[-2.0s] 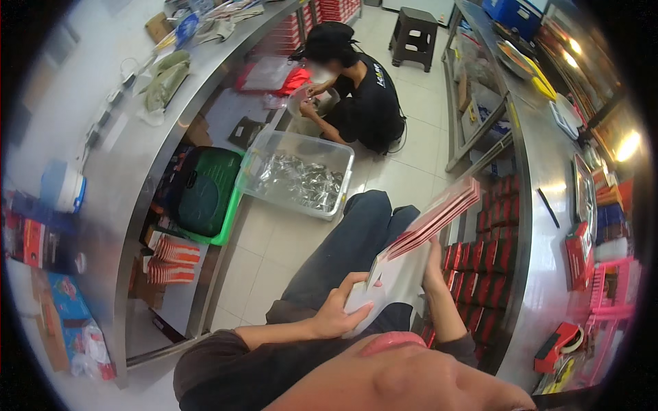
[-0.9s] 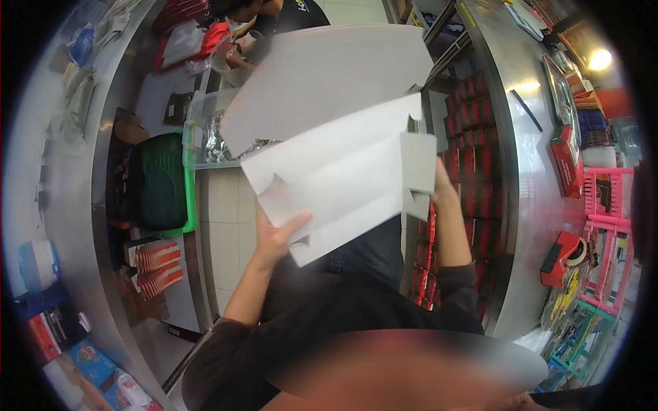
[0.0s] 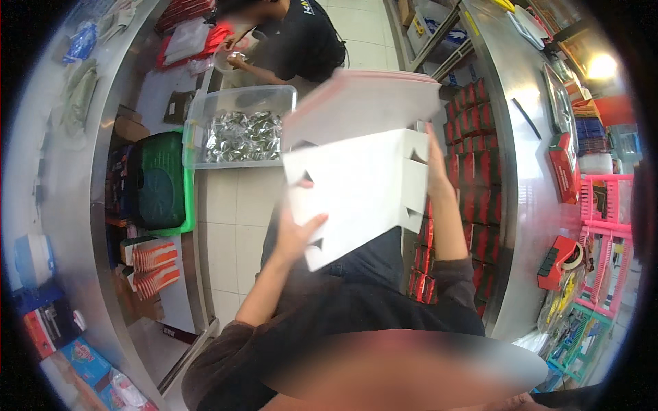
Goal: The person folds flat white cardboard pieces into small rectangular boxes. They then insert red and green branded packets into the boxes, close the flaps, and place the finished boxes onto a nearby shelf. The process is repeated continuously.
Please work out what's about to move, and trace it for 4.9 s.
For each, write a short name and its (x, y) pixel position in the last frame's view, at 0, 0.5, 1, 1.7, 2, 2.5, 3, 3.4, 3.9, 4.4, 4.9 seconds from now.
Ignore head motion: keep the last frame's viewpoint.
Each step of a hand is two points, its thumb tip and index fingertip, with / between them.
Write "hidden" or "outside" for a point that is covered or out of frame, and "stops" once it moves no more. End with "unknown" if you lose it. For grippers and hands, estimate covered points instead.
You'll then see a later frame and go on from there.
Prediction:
stack of flat cardboard box blanks: (358, 164) (382, 172) (400, 178) (382, 186) (390, 173) (449, 181) (443, 173) (431, 171) (440, 181) (383, 191) (369, 196)
left hand: (328, 216)/(310, 188) (319, 186)/(325, 174) (326, 119)/(357, 126) (317, 140)/(338, 153) (332, 138)/(345, 146) (395, 121)/(403, 121) (396, 103)/(412, 113) (362, 150)/(379, 182) (356, 161)/(355, 152) (271, 152)/(315, 149) (317, 156)/(307, 149)
right hand: (427, 127)/(398, 135) (435, 235)/(432, 194) (379, 277)/(368, 234) (444, 231)/(428, 205) (446, 243)/(432, 221) (444, 280)/(431, 260) (476, 247)/(465, 224) (474, 224)/(466, 206) (436, 269)/(417, 254) (447, 225)/(436, 202) (429, 223)/(415, 203)

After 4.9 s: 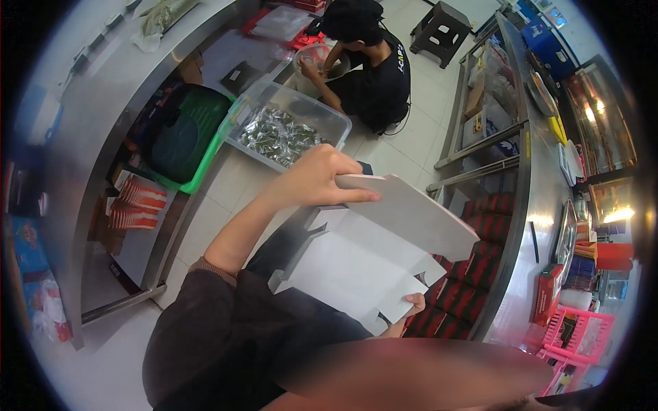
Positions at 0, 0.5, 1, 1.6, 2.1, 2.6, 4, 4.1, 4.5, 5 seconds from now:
stack of flat cardboard box blanks: (380, 252) (377, 268) (368, 315) (389, 301) (417, 326) (367, 342) (360, 267) (361, 267) (405, 296) (389, 302)
left hand: (367, 198)/(360, 187) (368, 253)/(378, 243) (342, 303)/(356, 289) (350, 268)/(352, 254) (352, 358)/(381, 340) (319, 293)/(316, 266) (355, 206)/(388, 203) (364, 206)/(391, 203) (375, 265)/(391, 241) (359, 229)/(368, 221)
right hand: (413, 297)/(408, 276) (422, 299)/(412, 268) (444, 388)/(429, 323) (444, 345)/(433, 305) (481, 320)/(466, 304) (441, 355)/(448, 318) (450, 276)/(433, 226) (449, 279)/(436, 234) (412, 371)/(434, 282) (398, 386)/(433, 298)

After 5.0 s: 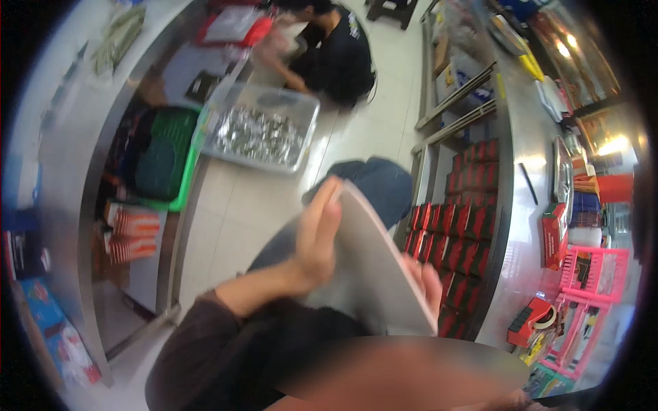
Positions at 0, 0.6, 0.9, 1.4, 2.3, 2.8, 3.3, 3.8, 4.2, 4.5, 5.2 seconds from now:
stack of flat cardboard box blanks: (370, 272) (353, 253) (341, 267) (344, 234) (333, 220) (315, 263) stops
red and white cardboard box: hidden hidden hidden hidden hidden (338, 226) (331, 231) (367, 225) (359, 241) (389, 241) (397, 226)
left hand: (328, 201)/(343, 192) (345, 209)/(365, 191) (311, 258)/(317, 256) (300, 215)/(275, 158) (278, 234)/(265, 208) (389, 268)/(392, 235) (369, 266)/(373, 239) (369, 259)/(372, 247) (406, 240)/(406, 231) (416, 278)/(421, 265) (384, 235)/(374, 200)
right hand: (408, 360)/(427, 259) (441, 260)/(434, 234) (382, 288)/(374, 279) (456, 242)/(467, 220) (360, 274)/(364, 268) (380, 275)/(379, 272) (391, 274)/(379, 269) (379, 324)/(378, 274) (405, 272)/(421, 250) (424, 287)/(435, 268) (459, 230)/(471, 216)

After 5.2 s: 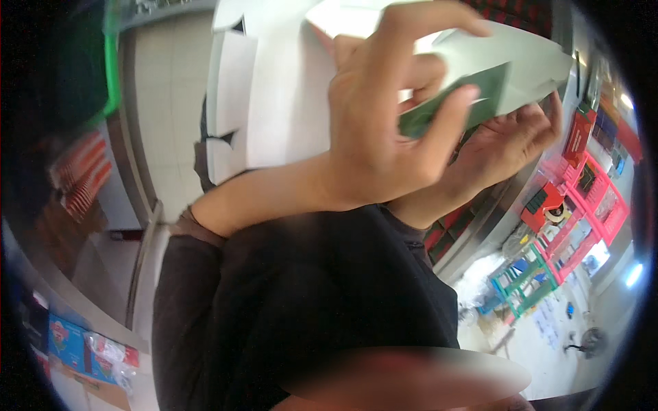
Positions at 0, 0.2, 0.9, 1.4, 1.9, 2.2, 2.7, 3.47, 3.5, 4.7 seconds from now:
red and white cardboard box: (468, 72) (431, 77) (465, 116) outside outside outside (392, 1) (457, 29) (453, 27) (404, 72)
left hand: (462, 88)/(462, 24) (436, 87)/(427, 32) (398, 200)/(425, 20) (278, 64)/(296, 62) (317, 42)/(325, 38) (343, 42)/(368, 35) (423, 95)/(425, 67) (488, 165)/(539, 164) (482, 163)/(531, 161) (348, 51)/(363, 13)
right hand: (543, 110)/(558, 100) (450, 73)/(462, 46) (448, 176)/(460, 138) (299, 144)/(314, 102) (414, 91)/(452, 81) (396, 86)/(417, 60) (447, 134)/(476, 175) (455, 139)/(481, 133) (459, 137)/(483, 131) (455, 93)/(455, 76)

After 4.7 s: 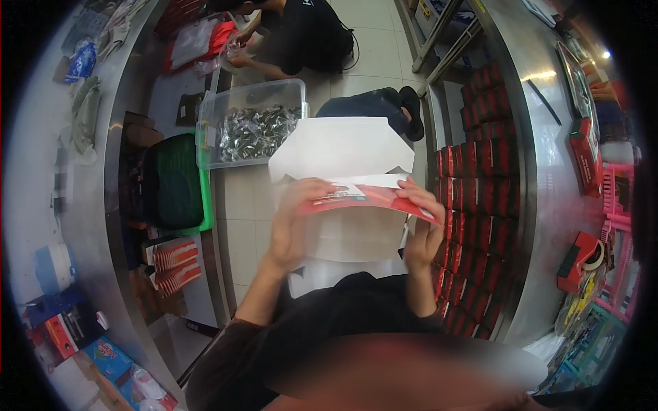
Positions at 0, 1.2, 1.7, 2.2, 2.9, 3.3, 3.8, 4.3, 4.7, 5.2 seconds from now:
stack of flat cardboard box blanks: (344, 164) (344, 164) (344, 164) (344, 164) (332, 222) (332, 218) (329, 211) (332, 204) (324, 193) (324, 193)
red and white cardboard box: (360, 216) (358, 228) (344, 223) (366, 209) (493, 142) (522, 158) (527, 165) hidden hidden hidden
red and white cardboard box: hidden hidden hidden hidden hidden hidden hidden hidden (338, 208) (329, 181)
left hand: (323, 214)/(321, 193) (315, 245)/(323, 223) (331, 247)/(360, 202) (344, 241)/(351, 175) (378, 265)/(403, 247) (380, 277)/(402, 245) (378, 275)/(400, 244) (402, 253)/(414, 233) (373, 235)/(369, 217) (361, 232)/(358, 213)
right hand: (407, 213)/(407, 199) (401, 246)/(400, 227) (365, 253)/(364, 194) (357, 245)/(344, 236) (483, 167)/(476, 164) (523, 160)/(524, 141) (529, 173)/(544, 160) (497, 182)/(505, 169) (399, 233)/(391, 227) (369, 297)/(386, 253)

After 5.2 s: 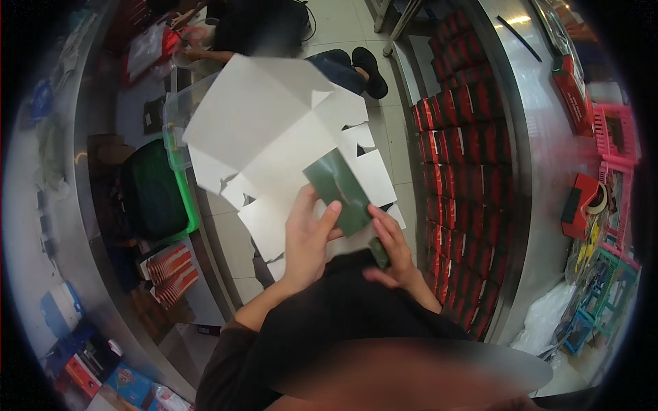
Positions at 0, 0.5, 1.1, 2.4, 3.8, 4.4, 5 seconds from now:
red and white cardboard box: (293, 154) (339, 204) (377, 184) (286, 152) (330, 143) (323, 193) (338, 189)
left hand: (336, 202)/(331, 182) (390, 241)/(393, 216) (318, 221)/(280, 191) (307, 214)/(310, 191) (309, 224)/(314, 220) (288, 184)/(277, 164) (284, 217)/(289, 185)
right hand: (361, 271)/(370, 220) (416, 244)/(405, 195) (413, 211)/(427, 189) (314, 222)/(313, 192) (419, 221)/(419, 191) (381, 161)/(379, 152) (397, 188)/(389, 155)

